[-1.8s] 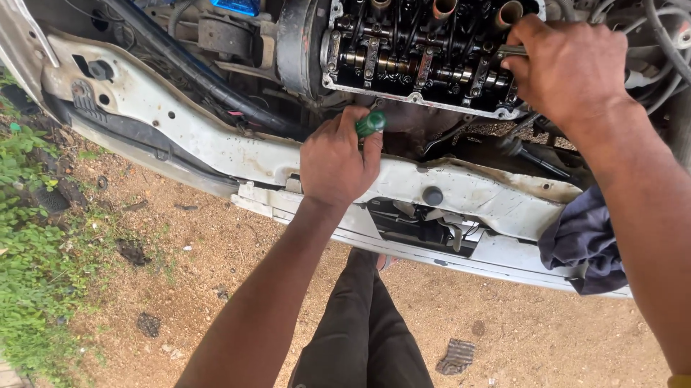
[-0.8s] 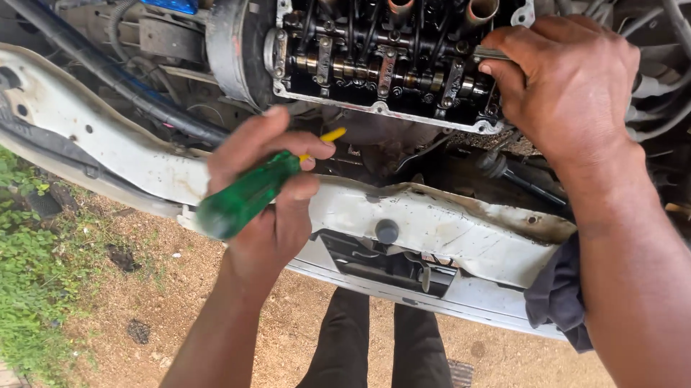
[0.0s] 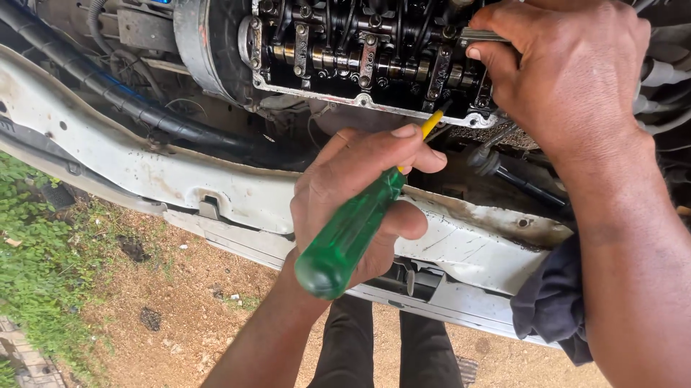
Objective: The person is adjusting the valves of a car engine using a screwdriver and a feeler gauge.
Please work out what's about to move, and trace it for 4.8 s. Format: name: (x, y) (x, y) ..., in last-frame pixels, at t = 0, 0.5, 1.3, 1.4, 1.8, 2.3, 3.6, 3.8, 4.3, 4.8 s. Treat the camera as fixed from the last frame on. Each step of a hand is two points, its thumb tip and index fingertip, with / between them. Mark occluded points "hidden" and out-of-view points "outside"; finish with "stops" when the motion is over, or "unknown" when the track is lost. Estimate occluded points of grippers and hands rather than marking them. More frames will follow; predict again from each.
green-handled screwdriver with yellow shaft: (384, 188) (394, 198) (407, 216) (403, 216) (401, 224) (417, 222) (402, 265) (403, 264) (393, 271) (397, 253)
metal feeler gauge: (484, 36) (485, 37) (504, 32) (504, 32) (507, 29) (504, 31) (499, 36) (497, 40) (490, 42) (484, 44)
left hand: (429, 229)/(411, 143) (426, 201)/(428, 159) (422, 246)/(420, 225) (418, 242)/(417, 222) (420, 248)/(414, 229) (452, 249)/(447, 202) outside/(413, 236) (362, 387)/(424, 249) (362, 387)/(429, 274) outside/(434, 251)
right hand: (481, 55)/(490, 34) (480, 57)/(490, 35) (483, 49)/(502, 19) (485, 50)/(502, 23) (485, 48)/(505, 28) (487, 52)/(502, 27) (486, 55)/(496, 29) (484, 60)/(495, 31) (479, 58)/(488, 34) (465, 66)/(482, 32)

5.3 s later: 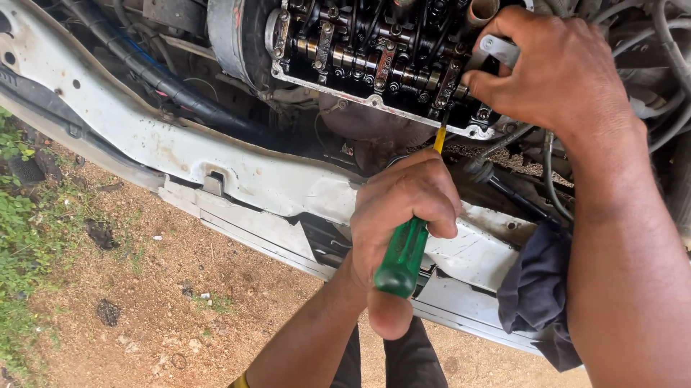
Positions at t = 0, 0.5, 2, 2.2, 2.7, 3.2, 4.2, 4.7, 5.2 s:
green-handled screwdriver with yellow shaft: (416, 216) (412, 214) (404, 225) (400, 217) (402, 228) (388, 224) (387, 222) (380, 221) (375, 210)
metal feeler gauge: (500, 50) (491, 48) (505, 58) (496, 68) (498, 65) (496, 71) (481, 69) (479, 63) (475, 52)
left hand: (370, 337)/(443, 227) (362, 333)/(442, 222) (456, 302)/(435, 204) (436, 284)/(419, 202) (448, 306)/(424, 210) (446, 284)/(413, 204) (452, 285)/(412, 203) (448, 286)/(408, 197) (408, 286)/(407, 182)
right hand: (481, 76)/(491, 30) (460, 67)/(488, 55) (487, 76)/(486, 61) (500, 77)/(498, 70) (486, 73)/(492, 65) (479, 73)/(485, 70) (466, 78)/(467, 66) (474, 82)/(468, 74) (482, 70)/(483, 69)

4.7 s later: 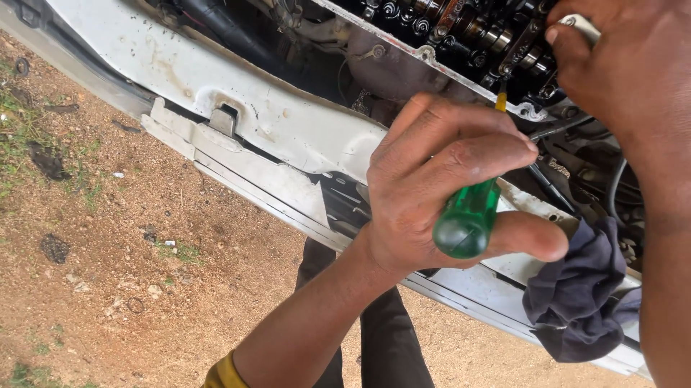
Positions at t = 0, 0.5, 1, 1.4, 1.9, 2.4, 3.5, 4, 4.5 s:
green-handled screwdriver with yellow shaft: (479, 183) (489, 166) (515, 195) (529, 197) (575, 192) (577, 197) (579, 193) (589, 191) (585, 194)
metal feeler gauge: (580, 27) (576, 15) (553, 23) (556, 24) (561, 28) (562, 28) (575, 23) (562, 40) (559, 35)
left hand: (558, 265)/(531, 156) (532, 259)/(531, 138) (565, 291)/(549, 200) (517, 340)/(542, 222) (636, 263)/(574, 224) (658, 267)/(537, 256) (647, 293)/(589, 270) (664, 276)/(589, 270) (662, 280)/(569, 280)
right hand: (567, 49)/(562, 39) (576, 37)/(579, 37) (555, 35)/(573, 34) (552, 38)/(563, 33) (555, 41)/(563, 40) (560, 43)/(564, 41) (575, 39)/(570, 33) (557, 42)/(557, 49) (559, 47)/(553, 52)

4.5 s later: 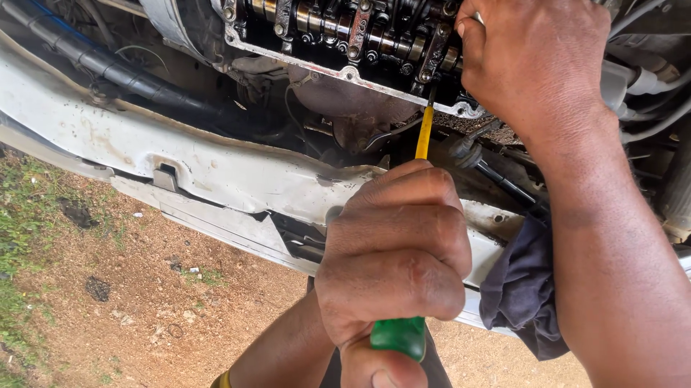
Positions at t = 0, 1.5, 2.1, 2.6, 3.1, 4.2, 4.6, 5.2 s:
green-handled screwdriver with yellow shaft: (411, 237) (402, 200) (235, 152) (231, 142) (215, 139) (224, 133) (227, 128) (226, 127)
metal feeler gauge: (478, 18) hidden (493, 137) (451, 112) (433, 82) (441, 71) (431, 74) (429, 86)
left hand: (368, 374)/(442, 311) (448, 204)/(431, 164) (281, 136)/(268, 106) (268, 143)/(250, 101) (250, 114)/(234, 63) (257, 97)/(252, 51) (259, 96)/(258, 53) (254, 92)/(253, 47)

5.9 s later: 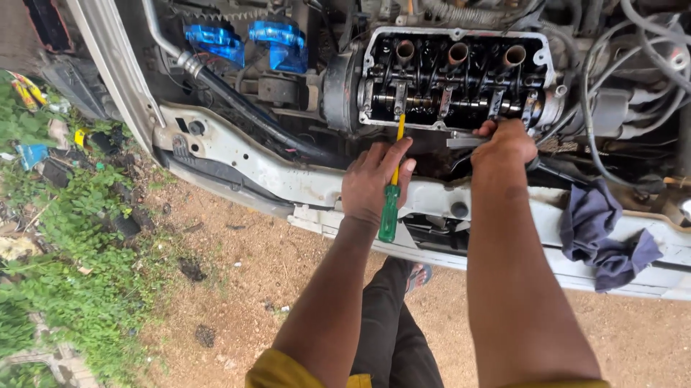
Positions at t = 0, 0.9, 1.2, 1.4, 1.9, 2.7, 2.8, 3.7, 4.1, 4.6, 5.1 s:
metal feeler gauge: (466, 141) (477, 162) (471, 153) (473, 158) (484, 163) (489, 164) (488, 165) (481, 163) (483, 156) (491, 154) (490, 149)
right hand: (508, 117)/(500, 118) (503, 121)/(500, 126) (510, 111)/(508, 121) (510, 125)/(509, 128) (508, 127)/(497, 130) (512, 127)/(507, 128) stops

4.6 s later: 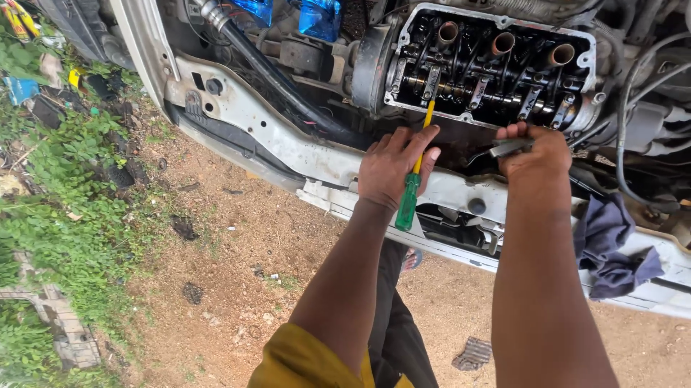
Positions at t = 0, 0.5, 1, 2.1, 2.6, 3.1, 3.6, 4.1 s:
metal feeler gauge: (511, 147) (509, 142) (508, 140) (509, 138) (516, 142) (518, 150) (520, 153) (526, 155)

